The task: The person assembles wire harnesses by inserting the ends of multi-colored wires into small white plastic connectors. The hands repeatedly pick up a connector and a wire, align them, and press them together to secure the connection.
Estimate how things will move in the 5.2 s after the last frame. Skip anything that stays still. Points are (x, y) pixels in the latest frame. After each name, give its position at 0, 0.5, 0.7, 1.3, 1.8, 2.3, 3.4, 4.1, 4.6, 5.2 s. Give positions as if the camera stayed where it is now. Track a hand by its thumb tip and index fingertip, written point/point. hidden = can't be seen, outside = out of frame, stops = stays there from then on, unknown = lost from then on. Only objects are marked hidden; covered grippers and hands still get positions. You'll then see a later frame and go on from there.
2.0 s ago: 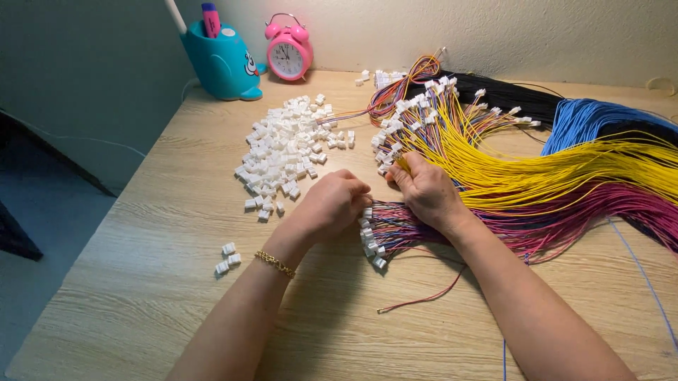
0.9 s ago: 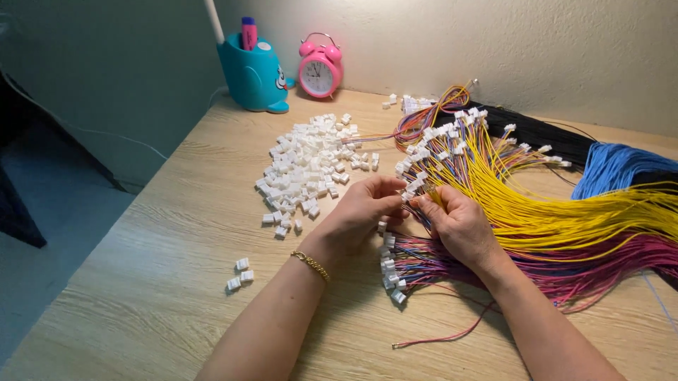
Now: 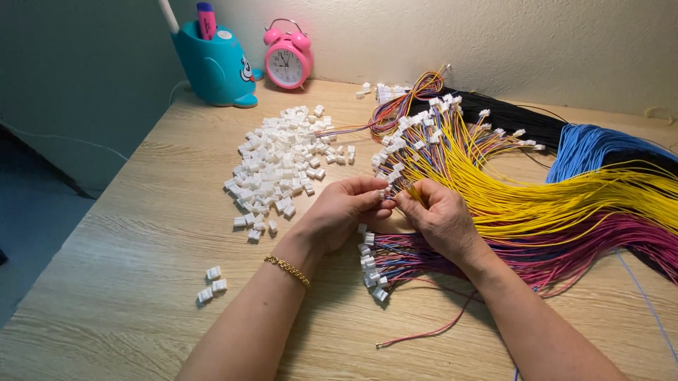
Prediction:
white connector with colored wires: hidden hidden hidden hidden (361, 231) (361, 231) (381, 204) stops
right hand: (400, 197)/(403, 207) (401, 195)/(403, 204) (401, 195)/(403, 204) (400, 200)/(404, 204) (401, 189)/(398, 195) (387, 199)/(389, 207) (396, 208)/(398, 210) (397, 204)/(395, 207) stops

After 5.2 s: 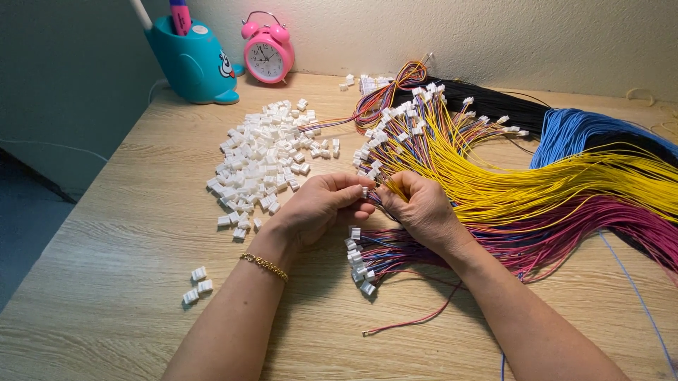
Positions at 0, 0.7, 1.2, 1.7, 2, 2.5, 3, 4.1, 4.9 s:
white connector with colored wires: (366, 192) (372, 192) (372, 183) (374, 172) (375, 167) (371, 175) hidden hidden hidden
white connector with colored wires: hidden hidden hidden hidden hidden (352, 229) (356, 229) (369, 201) (373, 198)
left hand: (361, 191)/(372, 184) (370, 191)/(379, 183) (367, 185)/(374, 178) (376, 180)/(374, 166) (371, 177)/(370, 171) (370, 198)/(367, 184) (357, 236)/(358, 227) (369, 204)/(371, 200) (373, 201)/(375, 196)
right hand: (379, 194)/(379, 195) (382, 197)/(382, 197) (388, 181)/(386, 189) (375, 188)/(377, 194) (371, 189)/(372, 197) (375, 197)/(374, 205) (371, 193)/(369, 202) (383, 204)/(383, 204) (381, 201)/(380, 205)

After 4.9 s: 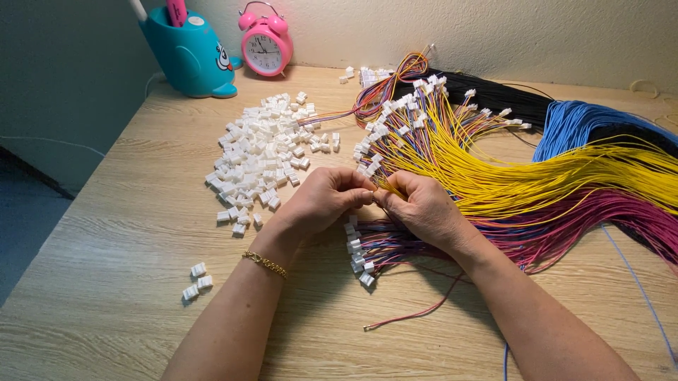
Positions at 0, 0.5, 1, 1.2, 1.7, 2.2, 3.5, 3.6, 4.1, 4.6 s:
white connector with colored wires: (374, 193) (374, 172) (375, 164) (375, 163) (369, 189) hidden hidden hidden hidden hidden
white connector with colored wires: hidden hidden hidden hidden (351, 220) (356, 225) (373, 187) (373, 187) (373, 187) (374, 180)
left hand: (374, 196)/(376, 190) (376, 182)/(375, 178) (371, 177)/(375, 170) (369, 175)/(374, 176) (358, 210)/(362, 205) (361, 229)/(362, 221) (371, 193)/(373, 172) (370, 194)/(374, 173) (376, 194)/(372, 173) (371, 186)/(374, 177)
right hand: (382, 195)/(381, 199) (388, 171)/(390, 180) (373, 188)/(376, 198) (373, 191)/(376, 199) (377, 198)/(377, 201) (377, 193)/(381, 195) (387, 192)/(387, 194) (386, 192)/(386, 194) (382, 197)/(382, 196) (392, 173)/(389, 181)

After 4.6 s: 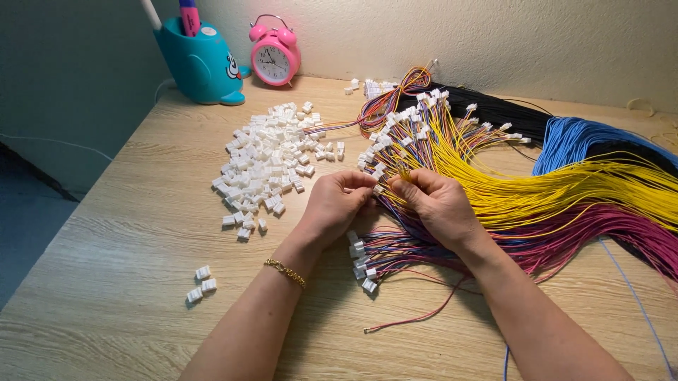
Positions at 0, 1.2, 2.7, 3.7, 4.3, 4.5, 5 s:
white connector with colored wires: hidden (353, 236) (361, 201) (367, 197) (374, 198) (376, 194) (377, 186)
left hand: (374, 194)/(378, 186) (375, 171)/(378, 177) (366, 209)/(369, 193) (371, 204)/(376, 190) (379, 208)/(381, 194) (383, 203)/(385, 189) (378, 191)/(378, 175)
right hand: (396, 182)/(393, 190) (394, 188)/(391, 196) (385, 197)/(385, 209) (385, 202)/(388, 206) (387, 200)/(387, 204) (391, 193)/(389, 201) (383, 194)/(383, 206)

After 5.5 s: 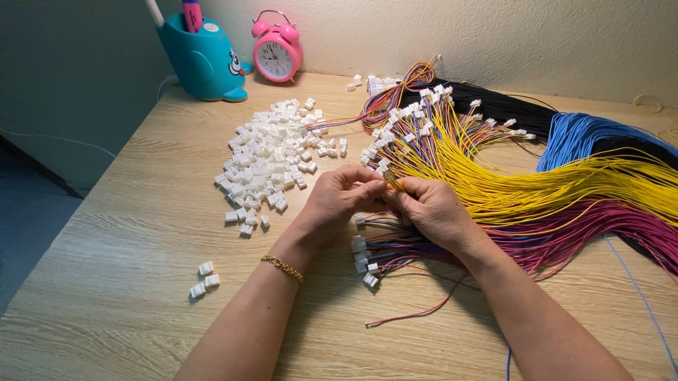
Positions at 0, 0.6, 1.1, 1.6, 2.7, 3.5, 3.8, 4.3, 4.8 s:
white connector with colored wires: (360, 219) (361, 221) (371, 202) (373, 197) (377, 184) (382, 184) (379, 181) stops
left hand: (387, 185)/(388, 179) (364, 228)/(365, 209) (372, 214)/(373, 200) (384, 207)/(383, 192) (376, 194)/(375, 181) (389, 189)/(389, 180) (376, 177)/(379, 177) (377, 179)/(379, 183) (375, 194)/(373, 189)
right hand: (385, 194)/(387, 209) (384, 197)/(384, 202) (384, 201)/(385, 202) (384, 201)/(385, 202) (395, 178)/(394, 178) (384, 190)/(384, 190) (389, 188)/(391, 193) (386, 191)/(386, 190) (379, 192)/(378, 197)

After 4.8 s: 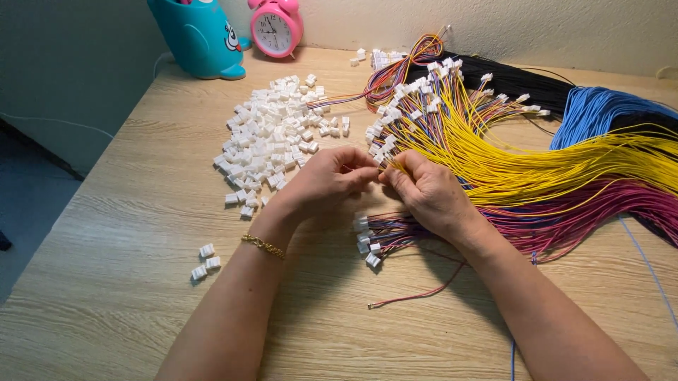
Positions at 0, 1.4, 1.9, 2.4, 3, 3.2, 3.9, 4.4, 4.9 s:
white connector with colored wires: (361, 222) (370, 184) (372, 183) (375, 180) (378, 179) (383, 163) (386, 155) (382, 156) hidden
left hand: (378, 173)/(377, 169) (372, 189)/(380, 176) (374, 188)/(377, 175) (379, 186)/(382, 172) (385, 189)/(388, 175) (378, 174)/(382, 161) (387, 167)/(387, 160) (387, 174)/(387, 167) (360, 226)/(365, 209)
right hand: (383, 172)/(382, 177) (387, 186)/(387, 186) (388, 184)/(390, 187) (390, 183)/(392, 185) (390, 179)/(389, 184) (402, 164)/(396, 172) (387, 175)/(386, 186) stops

